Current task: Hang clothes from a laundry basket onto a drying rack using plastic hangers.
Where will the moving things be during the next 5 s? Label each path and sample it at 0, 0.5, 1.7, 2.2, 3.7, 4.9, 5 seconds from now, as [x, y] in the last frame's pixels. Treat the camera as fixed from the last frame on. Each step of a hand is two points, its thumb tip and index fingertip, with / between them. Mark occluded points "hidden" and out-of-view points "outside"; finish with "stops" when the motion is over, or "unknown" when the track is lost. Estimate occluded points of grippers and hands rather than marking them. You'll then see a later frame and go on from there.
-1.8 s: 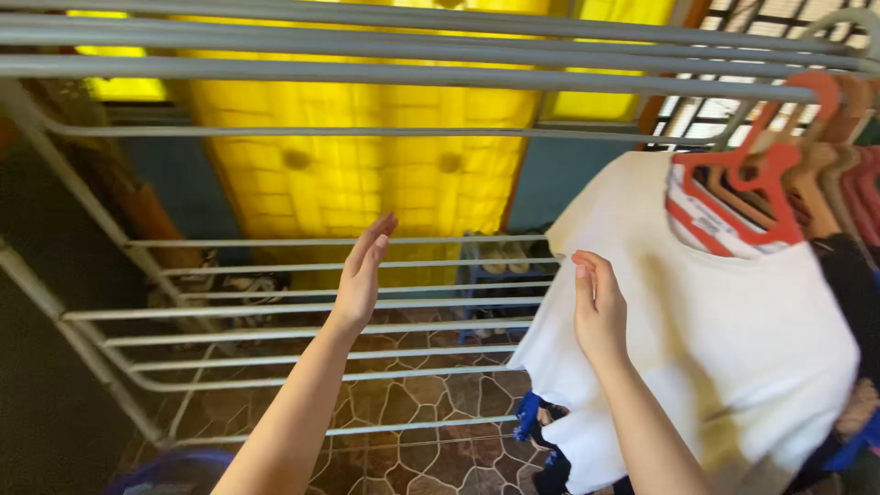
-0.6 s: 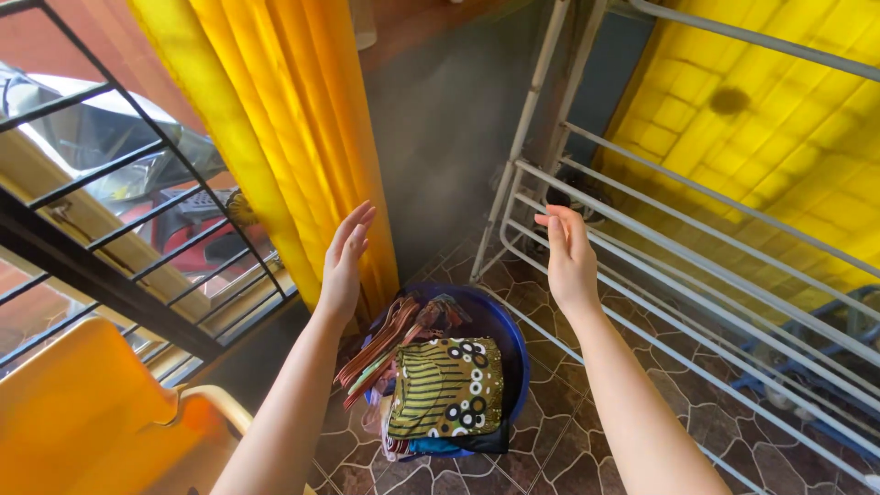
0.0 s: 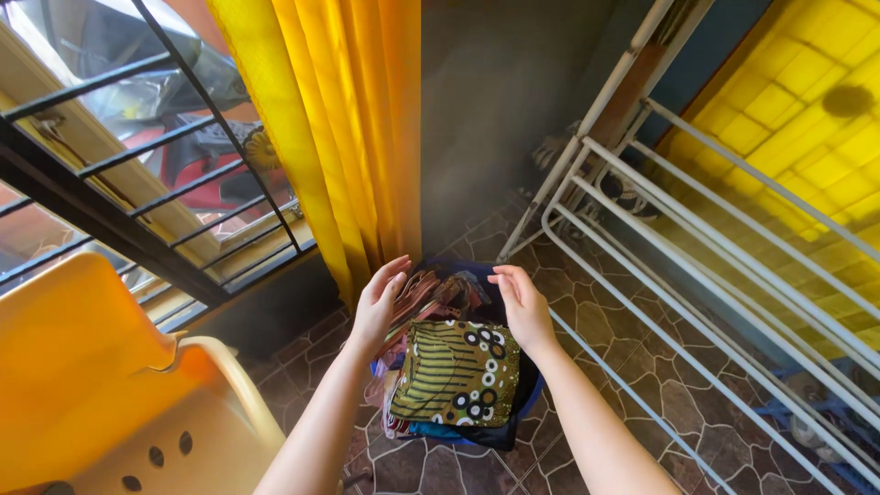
green patterned blouse: [457, 373] [457, 373] [455, 361] [475, 305] [762, 450] [820, 479] [834, 477]
black plastic hanger: hidden hidden [402, 244] [407, 195] outside outside outside
left hand: [403, 276]/[407, 259] [377, 296]/[378, 287] [372, 271]/[368, 270] [376, 251]/[393, 240] outside outside outside
right hand: [501, 277]/[494, 272] [452, 296]/[449, 292] [467, 348]/[467, 348] [518, 289]/[518, 282] outside outside outside

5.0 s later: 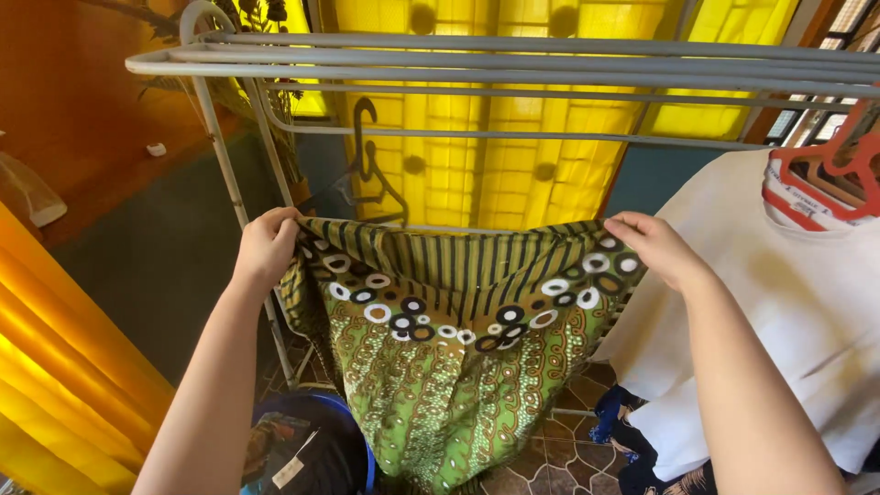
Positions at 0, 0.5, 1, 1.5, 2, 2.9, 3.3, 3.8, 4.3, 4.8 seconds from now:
green patterned blouse: [451, 346] [460, 358] [455, 375] [457, 376] [475, 380] [499, 376] [512, 362] [458, 340] [456, 355] [463, 370]
black plastic hanger: [364, 186] [425, 204] [493, 238] [570, 174] [592, 184] [635, 194] [617, 216] [680, 256] [534, 265] [488, 286]
left hand: [290, 220]/[295, 213] [309, 233]/[325, 232] [352, 235]/[377, 238] [365, 243]/[357, 246] [367, 270]/[364, 255] [412, 287]/[398, 263] [420, 288]/[445, 256] [453, 281]/[469, 242] [444, 267]/[467, 227] [435, 275]/[458, 243]
right hand: [605, 227]/[600, 239] [617, 207]/[602, 221] [550, 287]/[565, 296] [580, 255]/[579, 259] [594, 273]/[598, 284] [623, 280]/[622, 292] [606, 293]/[613, 309] [585, 302]/[571, 302] [496, 320]/[488, 331] [493, 337]/[499, 334]

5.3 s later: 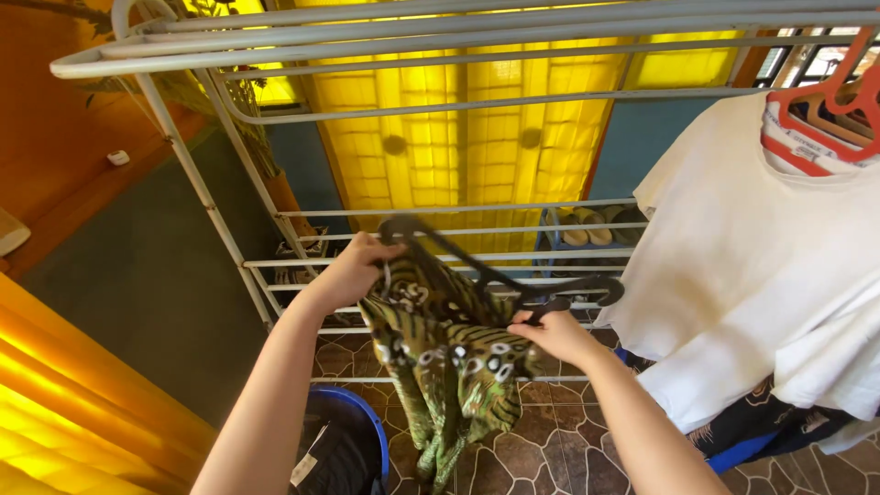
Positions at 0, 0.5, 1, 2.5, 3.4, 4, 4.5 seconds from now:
green patterned blouse: [447, 364] [471, 377] [457, 381] [459, 392] [447, 361] stops
black plastic hanger: [495, 279] [491, 302] [498, 316] [503, 305] [453, 241] [411, 239] [433, 219]
left hand: [378, 268]/[405, 248] [370, 271]/[377, 260] [387, 248]/[384, 276] [432, 289]/[420, 298] [379, 260]/[349, 262] [338, 267]/[331, 267] [357, 251]/[347, 247]
right hand: [509, 332]/[509, 330] [527, 330]/[533, 332] [524, 346]/[534, 344] [507, 340]/[534, 345] [577, 273]/[577, 245] [619, 240]/[608, 236] [606, 250]/[599, 237]

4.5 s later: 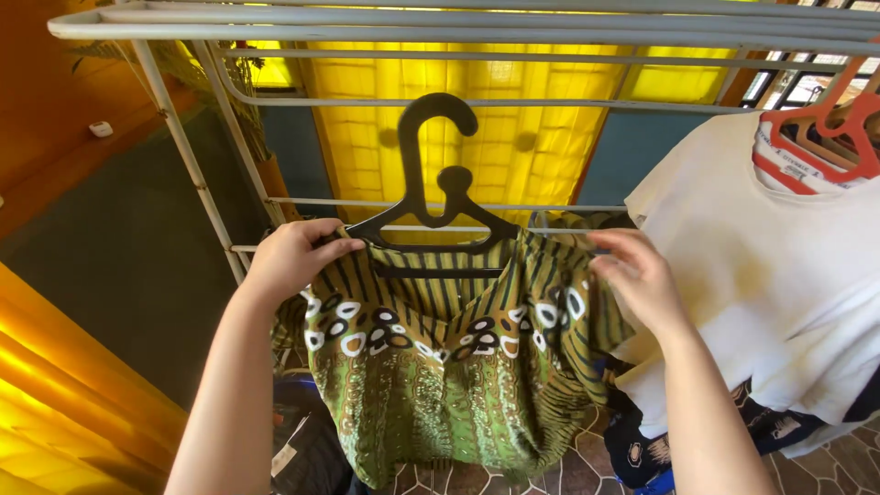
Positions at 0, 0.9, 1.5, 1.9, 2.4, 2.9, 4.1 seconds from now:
green patterned blouse: [447, 360] [497, 294] [500, 333] [490, 325] [488, 321] [517, 302] [645, 330]
black plastic hanger: [433, 213] [515, 100] [534, 196] [542, 175] [518, 162] [573, 127] [730, 149]
left hand: [355, 243]/[344, 239] [407, 143]/[374, 154] [309, 193]/[324, 171] [350, 218]/[354, 180] [408, 195]/[400, 182] [452, 202]/[390, 131] [483, 253]/[478, 236]
right hand: [602, 250]/[596, 237] [674, 147]/[688, 130] [651, 222]/[661, 207] [642, 223]/[652, 210] [646, 194]/[639, 180] [683, 179]/[696, 171] [816, 225]/[833, 224]

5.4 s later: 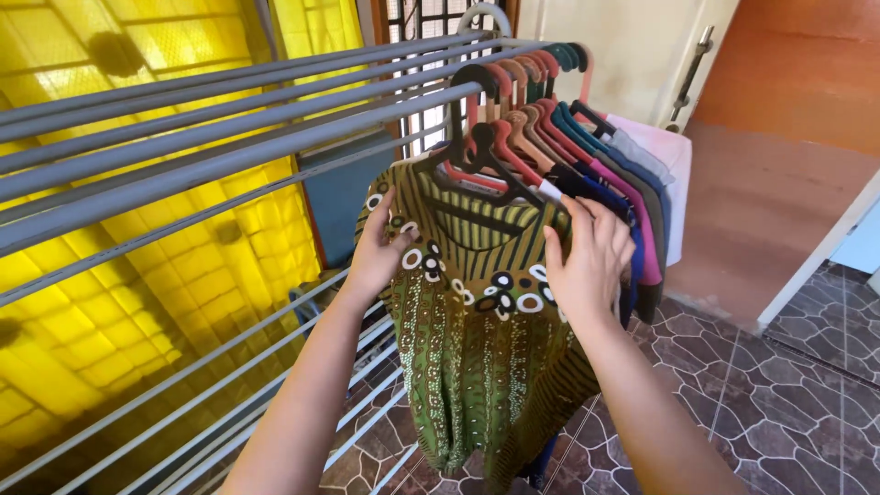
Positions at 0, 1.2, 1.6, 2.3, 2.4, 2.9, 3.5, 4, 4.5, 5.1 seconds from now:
green patterned blouse: [484, 323] [432, 453] stops
left hand: [414, 237]/[395, 189] outside unknown
right hand: [546, 231]/[564, 202] [238, 450]/[232, 420] outside outside outside outside outside outside outside outside

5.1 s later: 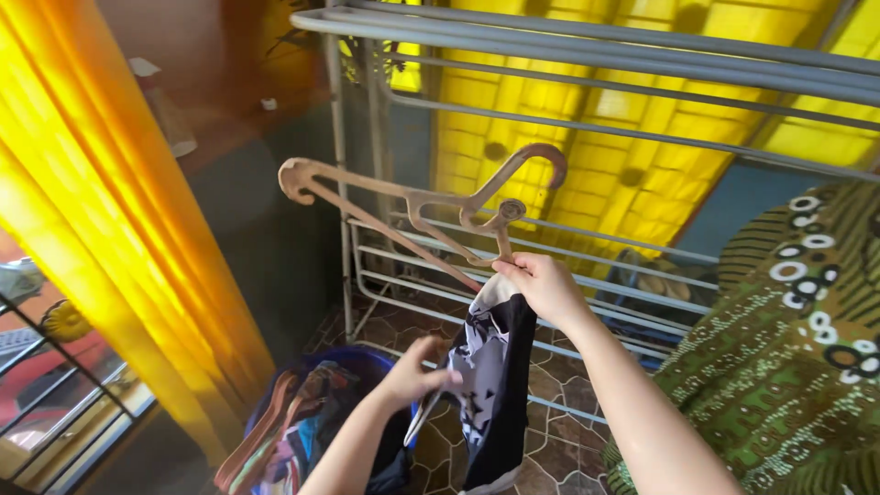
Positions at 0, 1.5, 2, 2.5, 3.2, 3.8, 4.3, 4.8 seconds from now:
tan plastic hanger: [440, 213] [739, 186] [717, 203] [742, 203] [757, 226] [779, 326] [564, 322] [561, 347]
black and white shorts: [488, 378] [532, 345] [540, 373] [542, 364] [548, 357] [512, 344] [492, 345] [491, 361]
left hand: [451, 371]/[443, 350] [481, 274]/[480, 276] [490, 306]/[484, 295] [471, 295]/[483, 298] [442, 285]/[472, 289] [508, 302]/[533, 271] [499, 278]/[527, 266] [439, 285]/[466, 276]
right hand: [496, 268]/[501, 274] [689, 262]/[672, 277] [682, 282]/[670, 300] [680, 279]/[664, 293] [689, 296]/[673, 310] [676, 338]/[657, 333] [567, 372]/[561, 369] [598, 399]/[598, 408]

